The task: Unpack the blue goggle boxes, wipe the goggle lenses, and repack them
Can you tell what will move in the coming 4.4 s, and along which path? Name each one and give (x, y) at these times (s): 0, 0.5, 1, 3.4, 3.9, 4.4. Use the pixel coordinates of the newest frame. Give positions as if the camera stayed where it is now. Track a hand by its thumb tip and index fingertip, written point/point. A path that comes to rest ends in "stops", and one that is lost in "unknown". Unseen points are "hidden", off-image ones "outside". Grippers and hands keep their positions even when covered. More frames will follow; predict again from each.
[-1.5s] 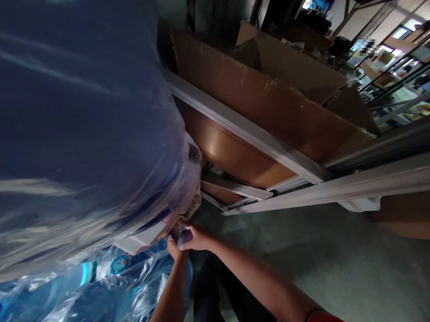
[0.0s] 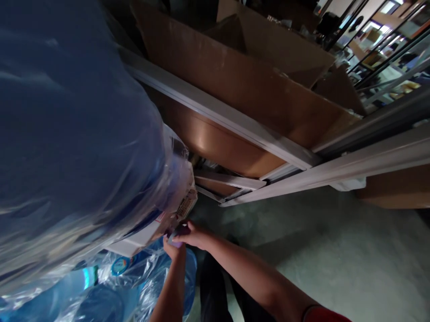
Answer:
clear plastic water bottle with purple strap: (196, 245) (212, 255) hidden hidden hidden hidden
purple bottle cap: (180, 233) (235, 261) hidden hidden hidden hidden
right hand: (171, 243)/(178, 228) (232, 277)/(229, 251) unknown

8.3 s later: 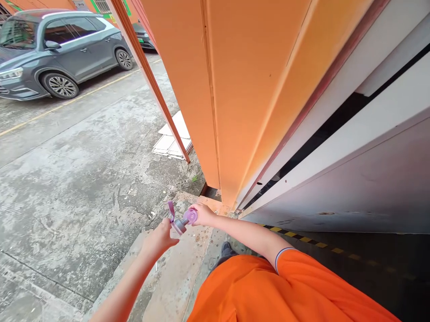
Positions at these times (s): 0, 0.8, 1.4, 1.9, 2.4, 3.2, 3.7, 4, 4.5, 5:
clear plastic water bottle with purple strap: (168, 236) (167, 220) (170, 209) (126, 227) (178, 217) (198, 225) (204, 239) (209, 238) (210, 232) (208, 243)
purple bottle cap: (191, 216) (191, 206) (184, 195) (190, 196) (192, 207) (211, 215) (218, 233) (223, 229) (222, 221) (219, 230)
left hand: (175, 238)/(172, 228) (172, 224)/(170, 217) (173, 214)/(169, 207) (156, 218)/(150, 215) (184, 224)/(180, 209) (207, 231)/(200, 218) (212, 245)/(211, 230) (217, 243)/(216, 227) (215, 233)/(211, 223) (216, 244)/(209, 233)
right hand: (191, 227)/(187, 211) (190, 217)/(188, 202) (188, 193)/(181, 191) (190, 203)/(191, 194) (196, 213)/(188, 202) (214, 208)/(209, 199) (218, 226)/(212, 224) (216, 239)/(214, 217) (211, 233)/(222, 222) (212, 241)/(221, 230)

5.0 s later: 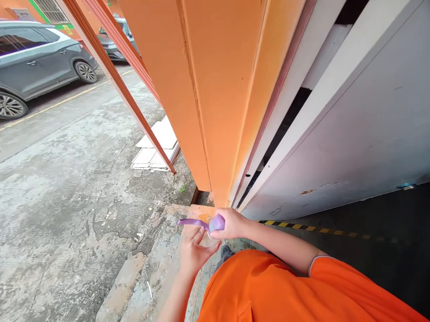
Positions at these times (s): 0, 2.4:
clear plastic water bottle with purple strap: (208, 240) (393, 247)
purple bottle cap: (217, 224) outside
left hand: (216, 239)/(208, 231) (399, 237)/(390, 240)
right hand: (211, 235)/(219, 223) outside

